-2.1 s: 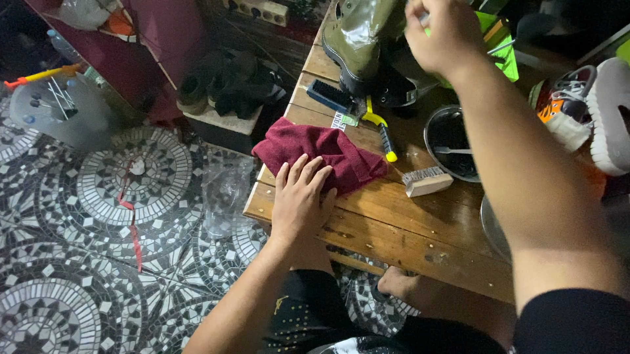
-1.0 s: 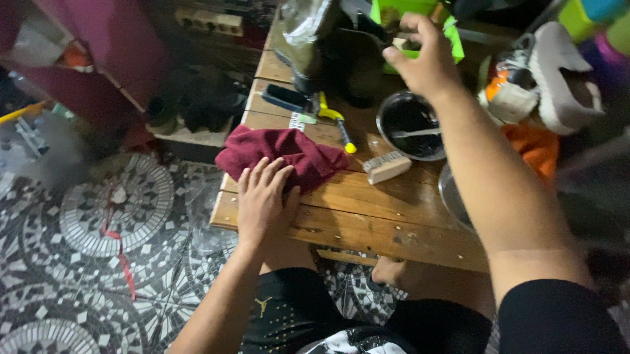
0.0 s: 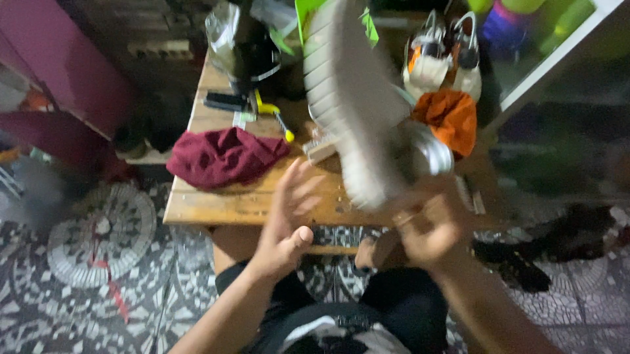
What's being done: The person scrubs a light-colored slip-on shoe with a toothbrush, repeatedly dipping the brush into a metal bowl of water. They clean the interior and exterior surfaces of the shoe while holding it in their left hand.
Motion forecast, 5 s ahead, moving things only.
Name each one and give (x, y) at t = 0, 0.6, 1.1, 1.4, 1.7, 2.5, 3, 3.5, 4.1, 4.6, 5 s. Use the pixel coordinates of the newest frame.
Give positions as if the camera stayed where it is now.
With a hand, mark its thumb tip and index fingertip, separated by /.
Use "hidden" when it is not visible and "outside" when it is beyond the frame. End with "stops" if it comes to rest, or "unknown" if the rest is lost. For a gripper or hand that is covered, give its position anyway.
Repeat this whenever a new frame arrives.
light beige slip-on shoe: (359, 103) (303, 178) (303, 188) (290, 184) (275, 179) (228, 185) (248, 188) (260, 195) (260, 194) (262, 194) (269, 195)
teal long-handled brush: (405, 95) (405, 95) (405, 95) (405, 95) (405, 95) (405, 95) (405, 95) (367, 73) (375, 27) (345, 112) (339, 114)
left hand: (311, 234)/(297, 162) (269, 223)/(303, 193) (277, 239)/(305, 205) (252, 235)/(302, 215) (237, 228)/(290, 207) (205, 224)/(245, 199) (222, 211)/(242, 218) (234, 216)/(263, 199) (235, 216)/(263, 204) (242, 214)/(261, 202) (238, 220)/(258, 215)
right hand: (398, 202)/(421, 192) (356, 245)/(334, 229) (362, 255)/(346, 239) (338, 294)/(322, 281) (328, 303)/(306, 286) (374, 228)/(369, 217) (408, 87)/(409, 83) (399, 91)/(403, 87) (396, 25)/(396, 40) (383, 109)/(376, 111) (371, 122)/(368, 125)

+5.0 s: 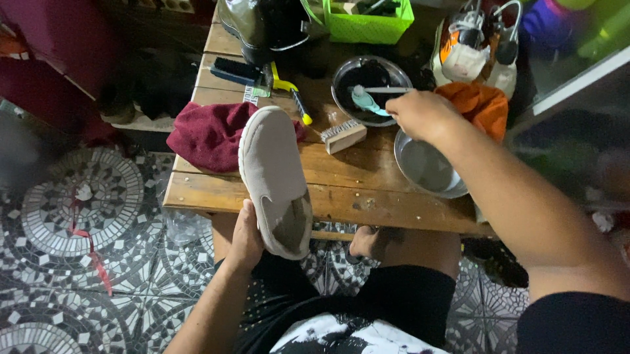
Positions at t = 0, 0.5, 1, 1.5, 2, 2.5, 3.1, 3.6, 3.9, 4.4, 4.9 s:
light beige slip-on shoe: (276, 182) (276, 177) (278, 186) (280, 194) (276, 191) (272, 185) (265, 179) (264, 171) stops
teal long-handled brush: (378, 108) (375, 114) (373, 98) (380, 100) (373, 101) (374, 104) (376, 113) (396, 112) (391, 111) (399, 109) (394, 113)
left hand: (240, 206)/(262, 201) (249, 197)/(271, 203) (247, 206)/(266, 216) (246, 211)/(270, 221) (247, 209)/(269, 194) (243, 207)/(259, 193) (255, 199)/(267, 180) (255, 190)/(271, 176) stops
right hand: (395, 113)/(389, 116) (400, 110)/(393, 111) (397, 102)/(390, 101) (401, 114)/(394, 117) (395, 114)/(388, 114) (390, 114)/(383, 116) (388, 115)/(382, 118) (393, 111)/(391, 122) (391, 113)/(389, 124) (407, 111)/(407, 127) (405, 115)/(405, 130)

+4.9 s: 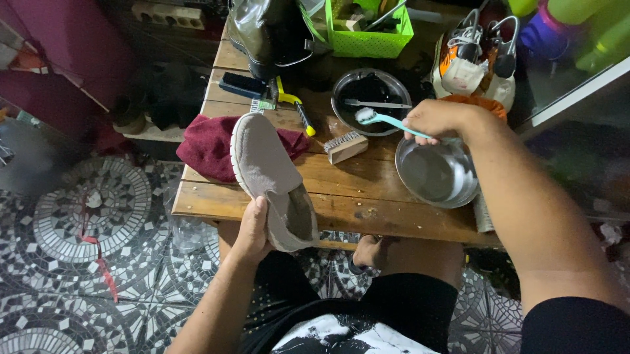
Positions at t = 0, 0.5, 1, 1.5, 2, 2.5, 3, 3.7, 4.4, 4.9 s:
light beige slip-on shoe: (274, 181) (276, 177) (277, 168) (273, 153) (276, 129) (278, 128) (288, 162) (288, 192) stops
teal long-handled brush: (396, 123) (377, 123) (380, 111) (370, 120) (377, 107) (384, 111) (378, 113) (387, 108) (289, 188) (275, 193)
left hand: (264, 196)/(280, 183) (266, 193)/(283, 182) (270, 186)/(280, 169) (240, 171)/(305, 147) (246, 176)/(300, 144) (250, 167)/(299, 137) (255, 156)/(289, 155) (265, 232)/(219, 179) (257, 226)/(254, 170) (259, 227)/(249, 166)
right hand: (408, 125)/(408, 139) (396, 124)/(388, 123) (402, 120)/(392, 117) (383, 125)/(379, 127) (397, 117)/(387, 111) (403, 121)/(393, 112) (400, 122)/(390, 114) (408, 117)/(398, 108) (344, 181)/(314, 187) (313, 190)/(303, 196)

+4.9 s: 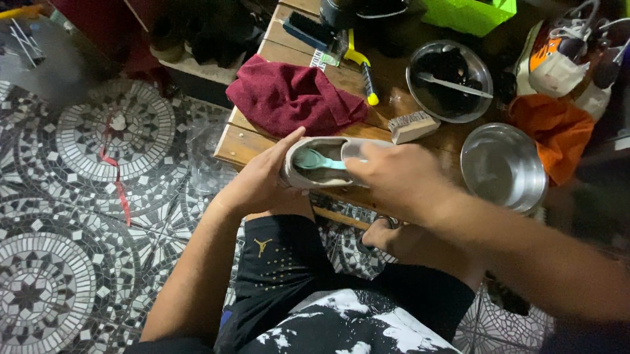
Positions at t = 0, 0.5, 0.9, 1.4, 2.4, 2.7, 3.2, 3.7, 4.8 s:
light beige slip-on shoe: (341, 161) (348, 162) (353, 157) (350, 164) (353, 171) (356, 171) stops
teal long-handled brush: (327, 162) (326, 171) (323, 173) (339, 164) (358, 181) (449, 99) (446, 102) (436, 100) (505, 99)
left hand: (300, 194)/(304, 127) (315, 199)/(310, 128) (310, 198)/(307, 132) (308, 199)/(314, 136) (307, 200)/(316, 140) (309, 190)/(317, 140) (305, 195)/(321, 137) (306, 196)/(322, 135) (314, 194)/(320, 137)
right hand: (369, 168)/(356, 172) (352, 179)/(354, 180) (355, 188)/(350, 184) (381, 175)/(361, 172) (399, 174)/(392, 180) (490, 118)/(482, 111) (473, 110)/(464, 107) (453, 112)/(449, 113) (510, 98)/(502, 94)

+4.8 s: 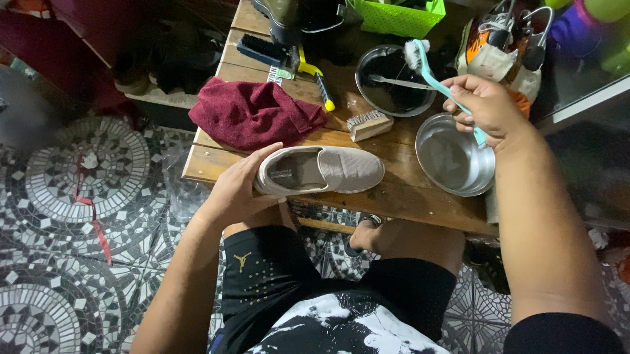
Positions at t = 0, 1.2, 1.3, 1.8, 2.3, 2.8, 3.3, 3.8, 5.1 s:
teal long-handled brush: (445, 90) (296, 181) (309, 183) (300, 166) (333, 166) (297, 174) (296, 166) (304, 173) (341, 151)
left hand: (283, 201)/(281, 146) (277, 181)/(279, 135) (278, 199)/(275, 141) (281, 202)/(278, 142) (283, 206)/(282, 144) (284, 201)/(284, 150) stops
right hand: (449, 89)/(442, 87) (320, 186)/(320, 187) (340, 182)/(333, 180) (320, 171)/(319, 171) (360, 174)/(353, 166) (321, 185)/(322, 181) (325, 174)/(321, 171) (326, 180)/(326, 179) (368, 154)/(357, 152)

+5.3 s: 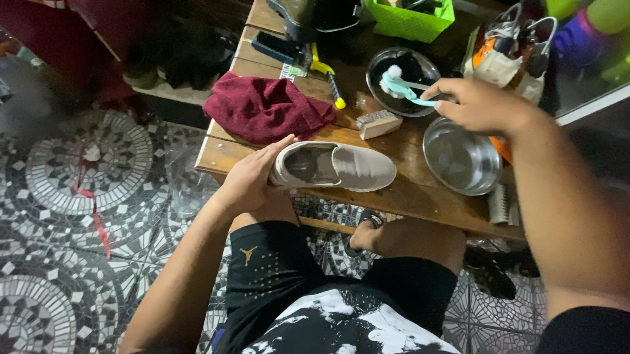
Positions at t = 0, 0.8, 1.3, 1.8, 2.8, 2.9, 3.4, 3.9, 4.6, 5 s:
teal long-handled brush: (409, 94) (424, 93) (485, 58) (446, 88) (309, 164) (307, 167) (329, 163) (311, 175) (311, 173) (322, 159)
right hand: (438, 107)/(424, 100) (435, 94)/(423, 90) (489, 54)/(478, 47) (454, 88)/(443, 84) (338, 170)/(326, 171) (337, 174)/(322, 173) (374, 179)/(358, 172) (333, 184)/(326, 179) (328, 186)/(324, 183) (349, 166)/(345, 170)

